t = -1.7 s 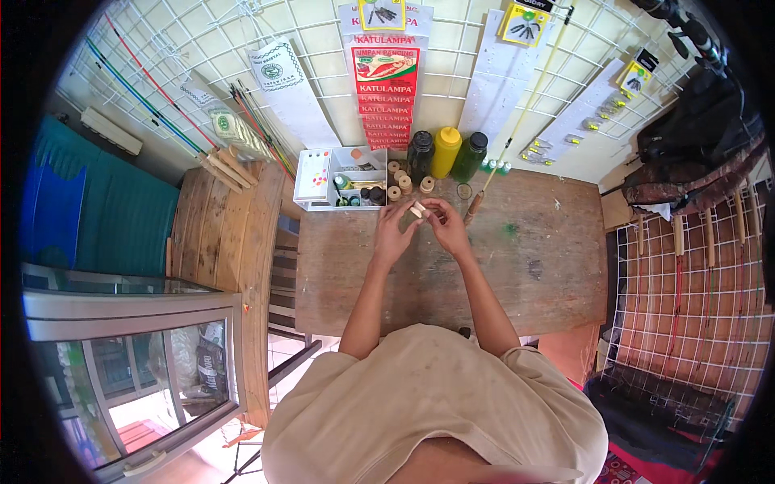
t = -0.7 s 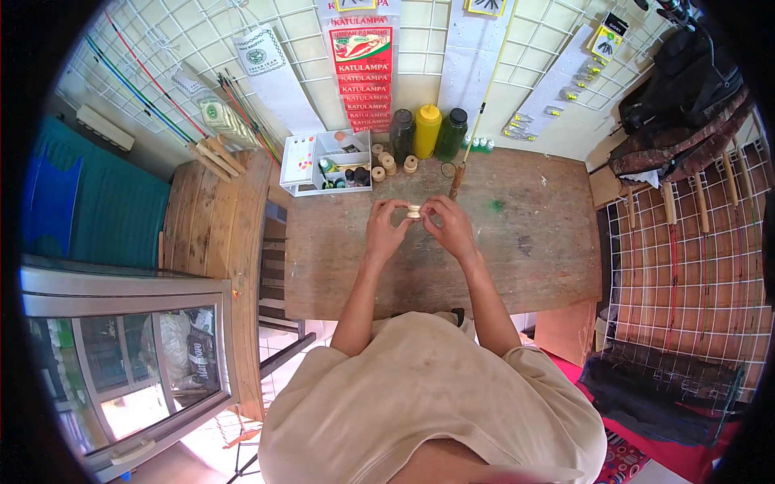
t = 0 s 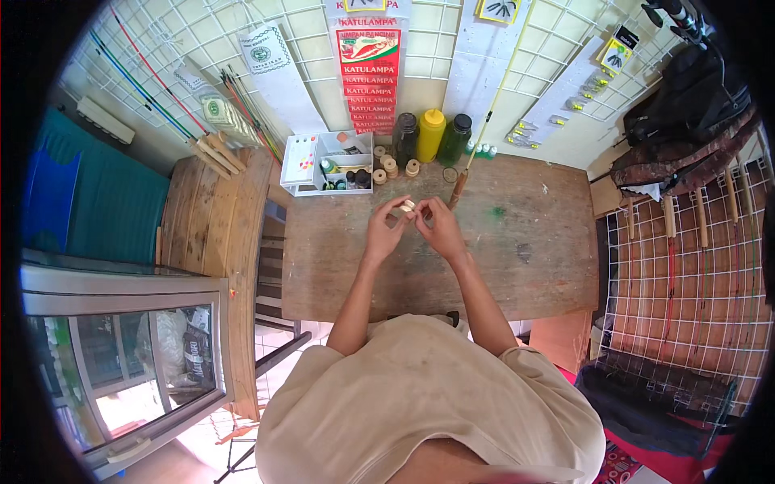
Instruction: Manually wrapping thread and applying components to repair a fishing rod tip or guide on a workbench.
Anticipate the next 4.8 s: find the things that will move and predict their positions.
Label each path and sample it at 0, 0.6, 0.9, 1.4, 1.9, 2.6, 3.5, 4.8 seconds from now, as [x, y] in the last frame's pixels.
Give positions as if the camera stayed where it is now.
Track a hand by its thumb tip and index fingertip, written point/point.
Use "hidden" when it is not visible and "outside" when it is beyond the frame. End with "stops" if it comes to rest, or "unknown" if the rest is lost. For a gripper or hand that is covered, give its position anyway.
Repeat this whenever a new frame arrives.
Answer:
left hand: [412, 214]/[408, 196] [411, 213]/[406, 199] [415, 219]/[415, 204] [399, 215]/[397, 201] [403, 218]/[397, 200] [409, 221]/[408, 209] [390, 219]/[394, 205] [402, 214]/[403, 197]
right hand: [417, 218]/[421, 209] [421, 211]/[427, 203] [430, 209]/[436, 201] [435, 210]/[440, 203] [432, 212]/[431, 200] [418, 220]/[414, 210] [446, 196]/[445, 196] [415, 212]/[418, 189]

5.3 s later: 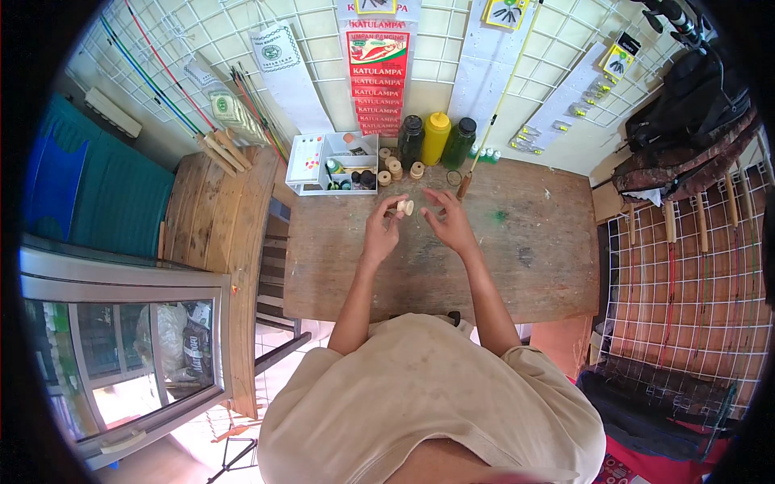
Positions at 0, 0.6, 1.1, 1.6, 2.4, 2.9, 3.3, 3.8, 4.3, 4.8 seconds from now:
small wooden spool of line: [406, 208] [414, 213] [396, 211] [386, 218] [427, 231] [462, 227] [480, 215] [495, 213] stops
left hand: [402, 213]/[404, 196] [411, 220]/[410, 203] [394, 217]/[394, 205] [384, 223]/[382, 212] [425, 236]/[426, 224] [458, 233]/[458, 220] [478, 223]/[477, 211] [516, 214]/[516, 191] [488, 199]/[488, 199] [483, 205]/[483, 204]
right hand: [427, 209]/[426, 189] [425, 201]/[420, 198] [461, 185]/[448, 184] [461, 184]/[451, 185] [471, 222]/[466, 220] [508, 214]/[502, 214] [537, 200]/[530, 200] [524, 214]/[519, 213] [533, 211]/[529, 213] [541, 213]/[537, 212]

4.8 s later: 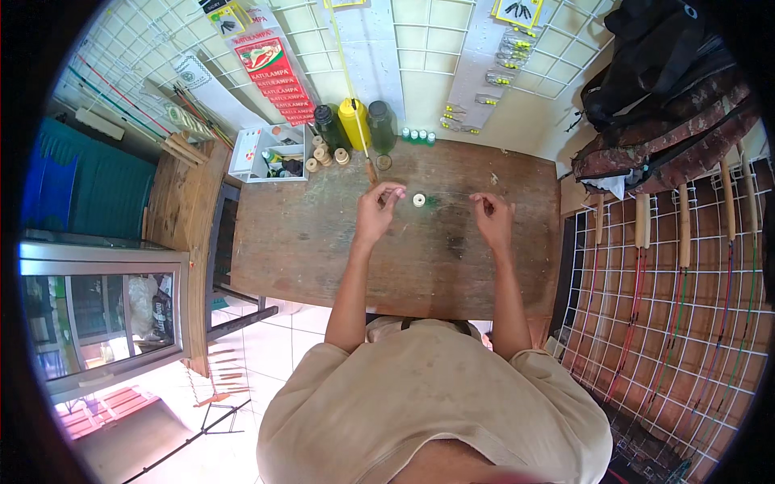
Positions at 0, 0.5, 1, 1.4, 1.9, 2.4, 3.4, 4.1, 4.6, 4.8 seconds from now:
left hand: [401, 191]/[403, 189] [400, 195]/[400, 187] [352, 175]/[351, 167] [353, 174]/[339, 157] [356, 166]/[338, 154] [352, 161]/[336, 150] [361, 165]/[347, 155] [360, 165]/[349, 157] [356, 163]/[344, 156] [352, 160]/[340, 157]
right hand: [476, 199]/[474, 199] [406, 204]/[408, 183] [401, 195]/[400, 190] [399, 199]/[399, 195] [405, 208]/[405, 206] [408, 214]/[405, 209] [370, 174]/[372, 161] [364, 176]/[369, 157] [367, 179]/[368, 168] [371, 177]/[372, 171]

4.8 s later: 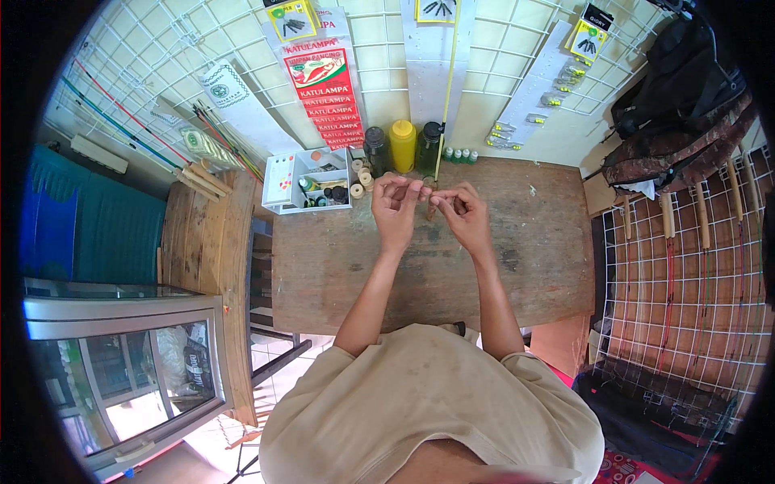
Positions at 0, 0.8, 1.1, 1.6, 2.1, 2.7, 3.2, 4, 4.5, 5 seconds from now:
left hand: [417, 185]/[403, 182] [426, 187]/[409, 181] [428, 186]/[414, 180] [426, 183]/[410, 176] [426, 182]/[410, 176] [429, 174]/[416, 164] [428, 151]/[420, 138] [432, 142]/[431, 134] stops
right hand: [436, 201]/[436, 195] [435, 200]/[436, 196] [437, 193]/[438, 184] [435, 192]/[439, 180] [435, 189]/[439, 179] [440, 179]/[444, 172] [447, 158]/[451, 151] stops

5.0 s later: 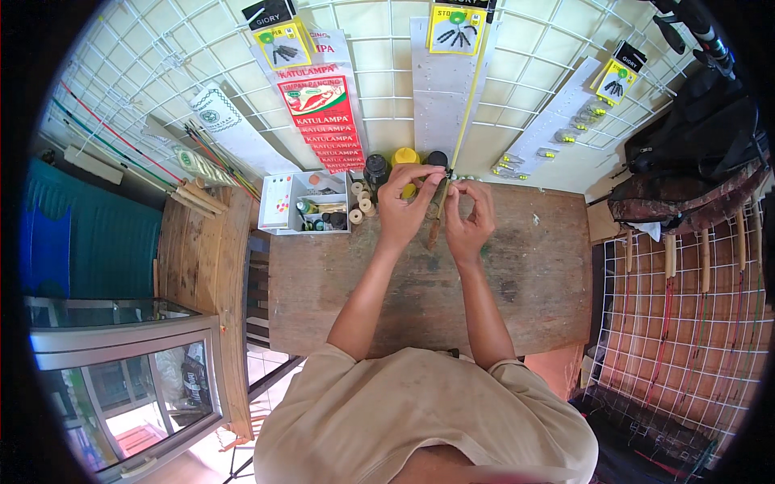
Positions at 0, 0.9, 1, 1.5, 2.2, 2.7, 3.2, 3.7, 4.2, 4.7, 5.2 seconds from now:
yellow fishing rod with wooden handle: [464, 125] [467, 124] [463, 123] [466, 114] [466, 114] [466, 114] [466, 114] [466, 114] [466, 114] [475, 99] [479, 101]
left hand: [438, 177]/[438, 170] [443, 172]/[441, 169] [441, 170]/[437, 169] [437, 156]/[435, 158] [447, 133]/[443, 128] [454, 128]/[449, 121] [453, 119]/[450, 98] [452, 93]/[448, 76] [469, 47]/[457, 16] [490, 55]/[474, 11] [491, 60]/[480, 20]
right hand: [450, 189]/[457, 185] [451, 186]/[457, 181] [451, 188]/[456, 181] [455, 185]/[461, 180] [451, 168]/[463, 150] [456, 142]/[464, 128] [468, 141]/[470, 127] [471, 112]/[477, 97] [492, 81]/[498, 64] [497, 72]/[506, 62] [496, 75]/[508, 77]

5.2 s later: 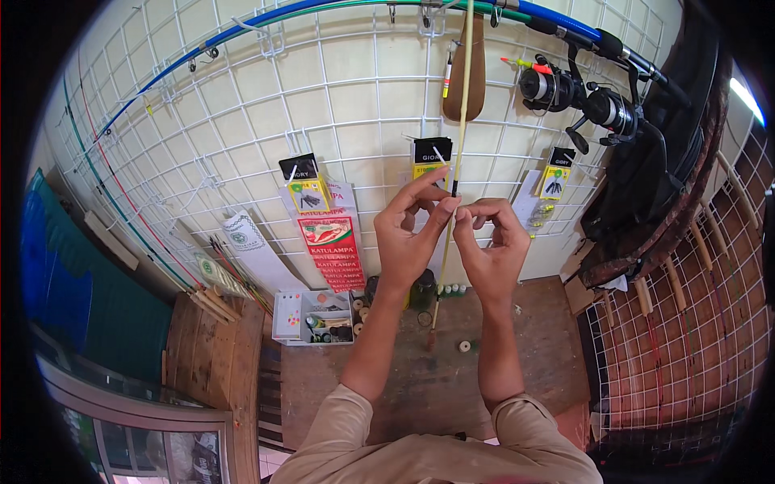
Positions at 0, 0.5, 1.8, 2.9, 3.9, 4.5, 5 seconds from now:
left hand: [454, 203]/[444, 172] [449, 205]/[444, 186] [455, 212]/[452, 195] [461, 220]/[458, 202] [462, 219]/[457, 195] [455, 212]/[443, 177] [449, 212]/[439, 183]
right hand: [459, 213]/[467, 213] [466, 213]/[474, 203] [466, 231]/[472, 217] [473, 234]/[477, 217] [472, 230]/[479, 219] [469, 220]/[477, 199] [457, 231]/[458, 203]

